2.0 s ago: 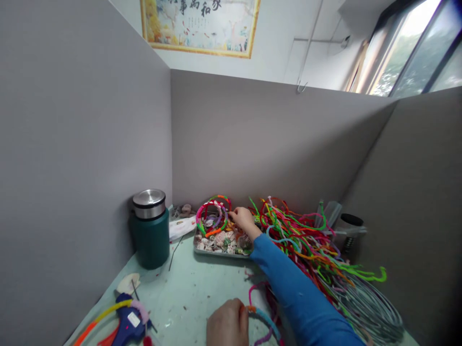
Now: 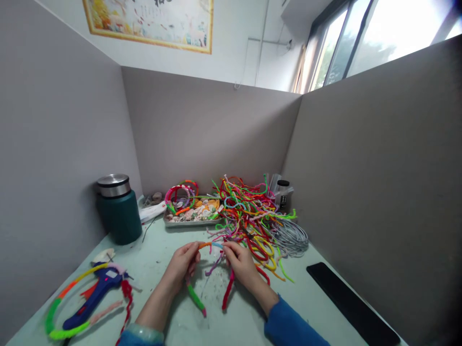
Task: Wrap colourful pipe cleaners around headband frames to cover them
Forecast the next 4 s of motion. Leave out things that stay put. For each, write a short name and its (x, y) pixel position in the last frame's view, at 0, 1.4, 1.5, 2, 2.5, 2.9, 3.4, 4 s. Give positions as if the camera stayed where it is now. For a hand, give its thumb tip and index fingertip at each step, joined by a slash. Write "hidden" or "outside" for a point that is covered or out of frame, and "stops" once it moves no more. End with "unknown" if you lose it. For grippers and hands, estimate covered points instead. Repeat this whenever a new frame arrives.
multicolour headband with orange, blue and magenta wrapping: (212, 244) (218, 238) (220, 231) (223, 225) (219, 220) (223, 222) (225, 216) (221, 217)
left hand: (201, 241)/(206, 252) (202, 239)/(207, 240) (202, 239)/(206, 238) (211, 253)/(207, 261) (206, 247)/(206, 249) (212, 259)/(210, 251) (210, 255)/(212, 250) (207, 257)/(213, 250)
right hand: (226, 247)/(220, 248) (227, 251)/(222, 248) (229, 248)/(226, 244) (233, 244)/(230, 241) (222, 256)/(222, 247) (224, 252)/(226, 244) (229, 245)/(228, 240) (222, 254)/(218, 250)

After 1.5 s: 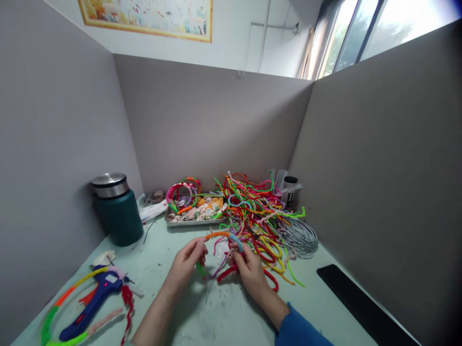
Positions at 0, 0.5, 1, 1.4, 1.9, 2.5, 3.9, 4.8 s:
multicolour headband with orange, blue and magenta wrapping: (224, 234) (228, 226) (223, 221) (227, 223) (229, 217) (225, 219) (216, 244) (217, 258)
left hand: (205, 243)/(210, 241) (215, 257)/(211, 265) (210, 251)/(209, 251) (216, 264)/(214, 255) (214, 260)/(216, 254) (211, 263)/(217, 255) (202, 244)/(205, 247) (209, 257)/(207, 262)
right hand: (235, 251)/(231, 247) (239, 248)/(235, 244) (227, 261)/(227, 250) (229, 256)/(230, 247) (234, 249)/(233, 243) (228, 259)/(222, 253) (226, 259)/(223, 246) (239, 252)/(238, 247)

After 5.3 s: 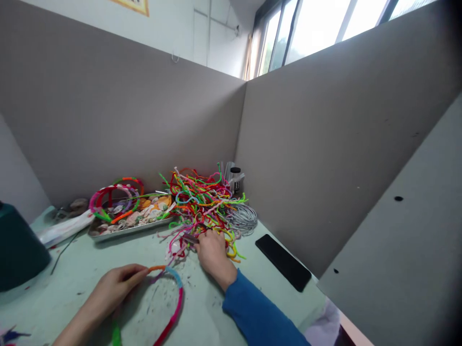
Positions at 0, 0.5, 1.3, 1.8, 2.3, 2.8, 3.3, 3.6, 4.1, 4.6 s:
twisted pale pink pipe cleaner: (216, 204) (216, 204) (216, 204) (216, 204) (216, 204) (218, 205) (231, 208) (221, 211) stops
red-handled scissors: (206, 248) (206, 248) (206, 248) (206, 248) (206, 248) (206, 248) (206, 248) (206, 248) (206, 248) (209, 259)
left hand: (153, 271)/(151, 274) (153, 273)/(151, 279) (147, 262)/(147, 270) stops
right hand: (195, 245)/(200, 242) (206, 229)/(211, 229) (233, 227)/(231, 232) (230, 231)/(229, 232) (217, 223)/(215, 222) (224, 212)/(219, 212) (240, 209)/(235, 209) (222, 213)/(218, 214) (203, 233)/(201, 231) (207, 259)/(200, 254)

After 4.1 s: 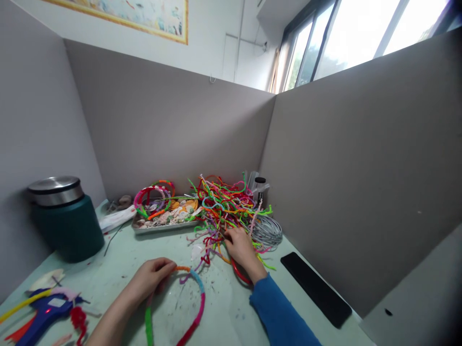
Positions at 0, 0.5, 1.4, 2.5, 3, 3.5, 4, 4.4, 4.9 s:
green pipe cleaner: hidden hidden (216, 212) (206, 241) (209, 243) (211, 243) (212, 287) (216, 280) (216, 278)
red-handled scissors: (231, 258) (236, 267) (228, 251) stops
left hand: (179, 262)/(177, 272) (180, 261)/(177, 271) (178, 262)/(176, 273) (194, 261)/(194, 271) (191, 261)/(193, 274) (186, 257)/(183, 275) (179, 249)/(186, 257) (183, 261)/(182, 270) (186, 264)/(185, 271)
right hand: (228, 240)/(225, 237) (231, 267)/(224, 260) (223, 205)/(219, 208) (209, 234)/(210, 238) (220, 230)/(222, 232) (224, 227)/(227, 230) (194, 265)/(197, 270) (196, 265)/(198, 270) (198, 262)/(198, 268)

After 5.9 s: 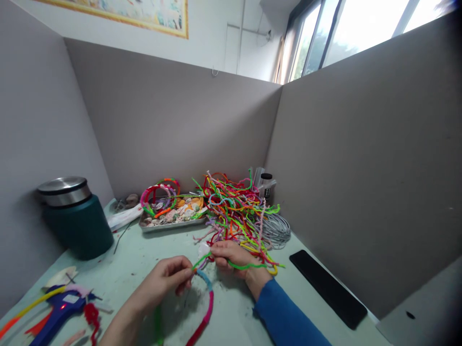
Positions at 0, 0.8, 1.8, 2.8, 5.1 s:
green pipe cleaner: (231, 264) (222, 272) (206, 255) (210, 258) (200, 247)
left hand: (195, 270)/(192, 279) (190, 253)/(194, 252) (176, 247)/(178, 253) (177, 247)/(181, 253) unknown
right hand: (211, 251)/(215, 257) (203, 256)/(204, 263) (201, 216)/(198, 215) (217, 219)/(215, 218) (214, 245)/(211, 253)

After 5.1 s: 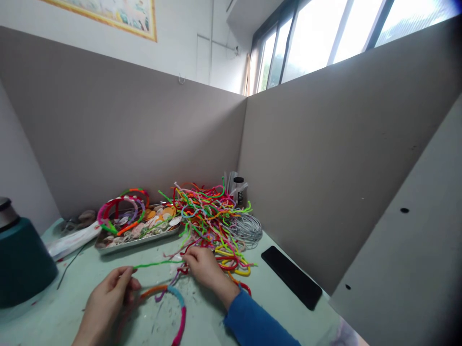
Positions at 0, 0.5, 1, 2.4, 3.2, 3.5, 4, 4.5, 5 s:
green pipe cleaner: (170, 261) (158, 264) (138, 254) (105, 292) (106, 294) (101, 299) (118, 291) (131, 344) (141, 342)
right hand: (186, 257)/(183, 265) (184, 263)/(183, 268) (183, 252)/(180, 258) (246, 240)/(241, 232) (213, 243)/(213, 246) (163, 278)/(160, 281) (172, 269)/(171, 272) (171, 278)/(165, 282) (174, 278)/(166, 281)

